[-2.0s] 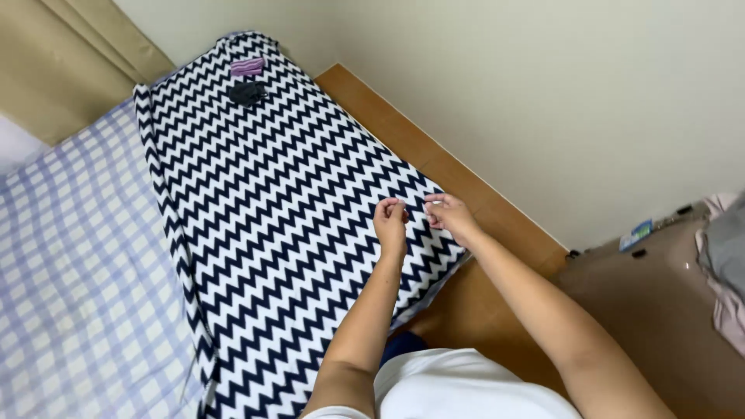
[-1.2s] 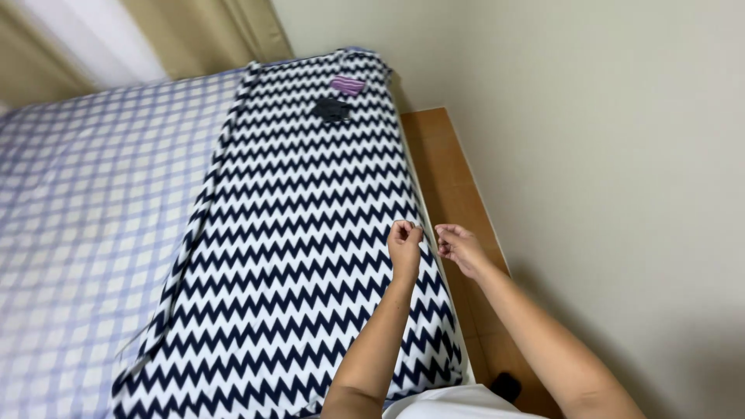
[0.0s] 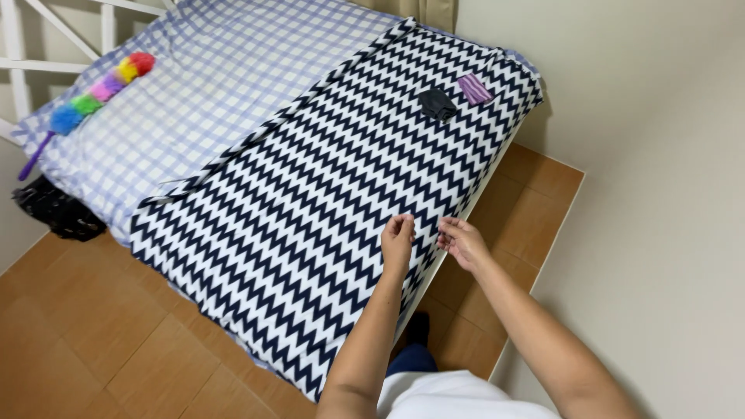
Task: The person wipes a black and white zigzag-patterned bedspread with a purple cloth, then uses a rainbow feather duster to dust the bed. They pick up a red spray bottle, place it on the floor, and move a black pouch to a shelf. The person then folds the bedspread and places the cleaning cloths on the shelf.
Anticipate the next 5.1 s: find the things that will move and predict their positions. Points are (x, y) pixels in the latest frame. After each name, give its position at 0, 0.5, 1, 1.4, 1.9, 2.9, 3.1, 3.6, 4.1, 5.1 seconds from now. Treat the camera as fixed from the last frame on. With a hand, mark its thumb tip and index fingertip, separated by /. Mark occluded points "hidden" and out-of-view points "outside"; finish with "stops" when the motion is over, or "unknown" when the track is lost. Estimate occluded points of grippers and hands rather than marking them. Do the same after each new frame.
dark grey cloth: (438, 104) (438, 104) (438, 104) (438, 104) (428, 97) (453, 91) (445, 103) (449, 127) (438, 142) (429, 149)
left hand: (410, 216)/(413, 219) (451, 118)/(454, 123) (452, 92)/(453, 97) (465, 80)/(466, 85) (446, 95)/(422, 94) (455, 74)/(453, 74) (446, 81)/(438, 84) (409, 108)/(410, 106) (405, 127)/(398, 126) (421, 144)/(422, 139)
right hand: (444, 223)/(443, 221) (486, 144)/(485, 148) (477, 114)/(479, 112) (476, 104)/(477, 103) (472, 93)/(473, 95) (456, 95)/(453, 93) (453, 100)/(446, 101) (477, 106)/(472, 107) (472, 130)/(472, 133) (456, 146)/(466, 140)

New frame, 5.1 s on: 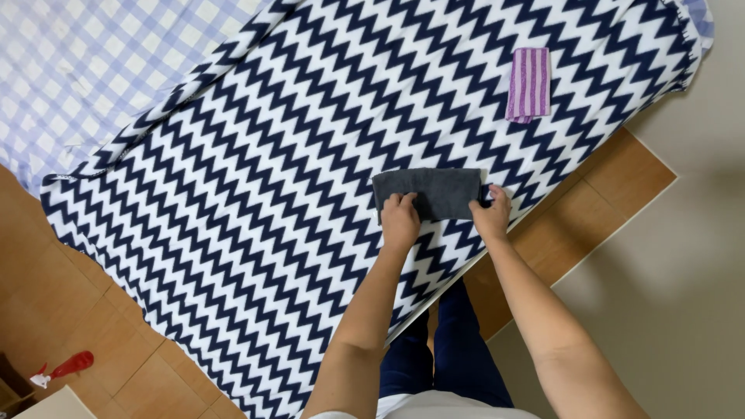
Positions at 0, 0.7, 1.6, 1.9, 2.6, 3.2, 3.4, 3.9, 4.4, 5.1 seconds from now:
dark grey cloth: (428, 192) (418, 197) (404, 204) (416, 199) (342, 203) outside outside outside outside outside
purple striped cloth: (529, 84) (529, 84) (529, 84) (510, 90) (373, 188) (206, 401) outside outside outside outside
left hand: (409, 208)/(415, 197) (397, 190)/(403, 189) (405, 211)/(379, 197) (410, 202)/(381, 190) (361, 201)/(337, 193) (210, 407)/(190, 394) outside outside outside outside
right hand: (469, 203)/(489, 190) (431, 206)/(440, 189) (485, 151)/(491, 138) (489, 115)/(508, 94) (394, 227)/(378, 203) outside/(220, 410) outside outside outside outside

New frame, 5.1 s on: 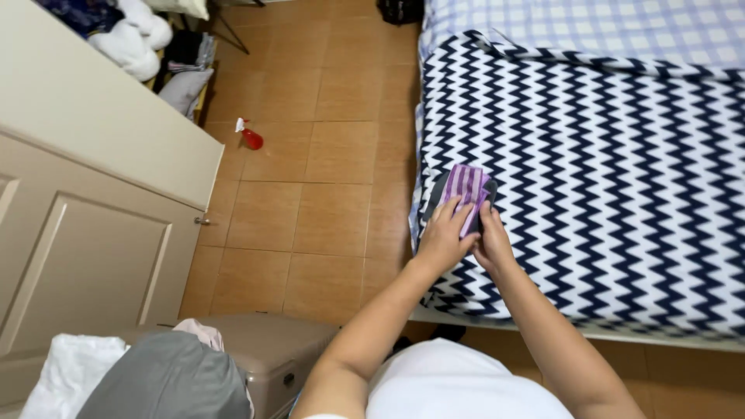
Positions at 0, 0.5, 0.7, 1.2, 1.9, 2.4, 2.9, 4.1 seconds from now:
dark grey cloth: (443, 192) (534, 203) (574, 235) (595, 403) outside outside outside outside
purple striped cloth: (464, 194) (561, 214) (597, 256) (579, 376) outside outside outside outside
left hand: (477, 235)/(470, 203) (550, 240)/(556, 235) (572, 291)/(584, 277) (608, 383)/(618, 380) outside outside outside outside
right hand: (488, 196)/(476, 191) (574, 238)/(557, 232) (599, 281)/(585, 269) (553, 383)/(585, 388) outside outside outside outside

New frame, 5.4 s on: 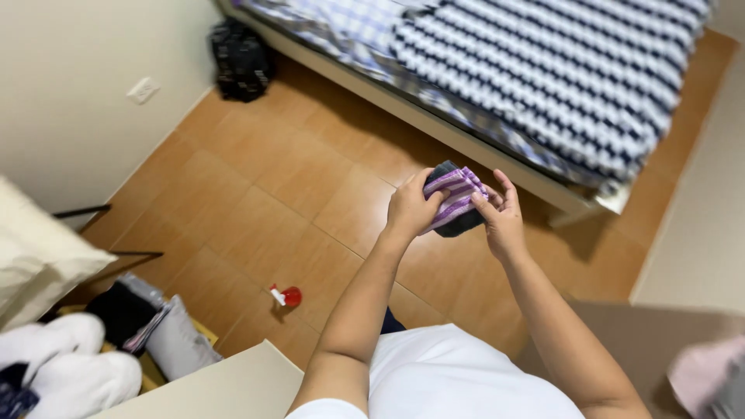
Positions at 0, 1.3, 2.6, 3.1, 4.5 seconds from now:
dark grey cloth: (459, 216) (84, 236) outside outside outside
purple striped cloth: (455, 196) (53, 250) outside outside outside
left hand: (447, 190)/(439, 169) (78, 267)/(62, 268) (32, 344)/(35, 349) (43, 363)/(42, 378) (110, 411)/outside
right hand: (476, 196)/(495, 171) (121, 250)/(120, 244) (36, 326)/(27, 328) (50, 350)/(37, 363) outside

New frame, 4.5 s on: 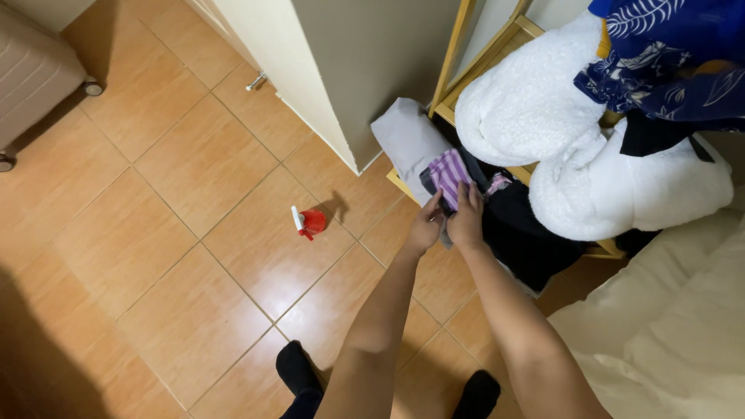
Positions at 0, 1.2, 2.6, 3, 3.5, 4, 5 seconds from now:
dark grey cloth: (433, 183) (382, 346) hidden hidden hidden hidden hidden
purple striped cloth: (449, 177) (398, 337) hidden hidden hidden hidden hidden
left hand: (442, 219)/(439, 188) outside/(267, 417) outside outside outside outside outside
right hand: (454, 210)/(456, 183) (290, 399)/(290, 389) outside outside outside outside outside

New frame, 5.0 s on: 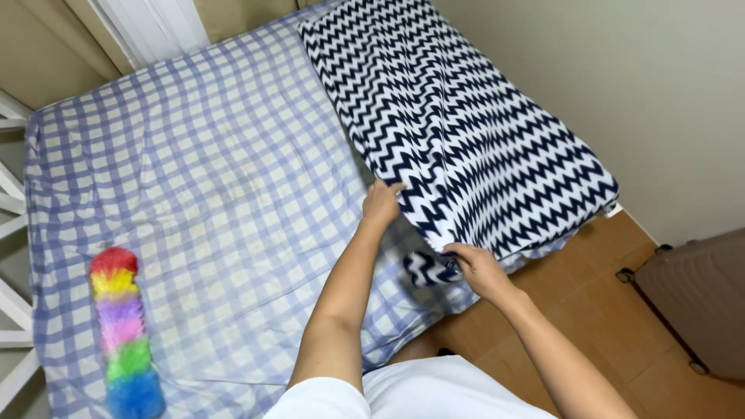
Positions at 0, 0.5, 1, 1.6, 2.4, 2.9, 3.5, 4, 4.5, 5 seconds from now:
black and white zigzag bedspread: (454, 128) (469, 130) (472, 141) (454, 136) (473, 139) (464, 140) (474, 137) (481, 141) (477, 138) (494, 134)
left hand: (391, 195)/(405, 181) (452, 220)/(455, 214) (462, 234)/(463, 227) (419, 198)/(420, 195) (433, 226)/(452, 219) (375, 171)/(360, 171) (422, 170)/(444, 155) (408, 193)/(429, 186) (410, 162)/(407, 163) (445, 141)/(448, 141)
right hand: (458, 256)/(447, 248) (521, 234)/(518, 227) (471, 238)/(468, 217) (443, 222)/(447, 214) (420, 188)/(434, 189) (395, 204)/(395, 205) (432, 139)/(432, 155) (430, 151)/(428, 148) (422, 180)/(418, 181) (444, 131)/(446, 145)

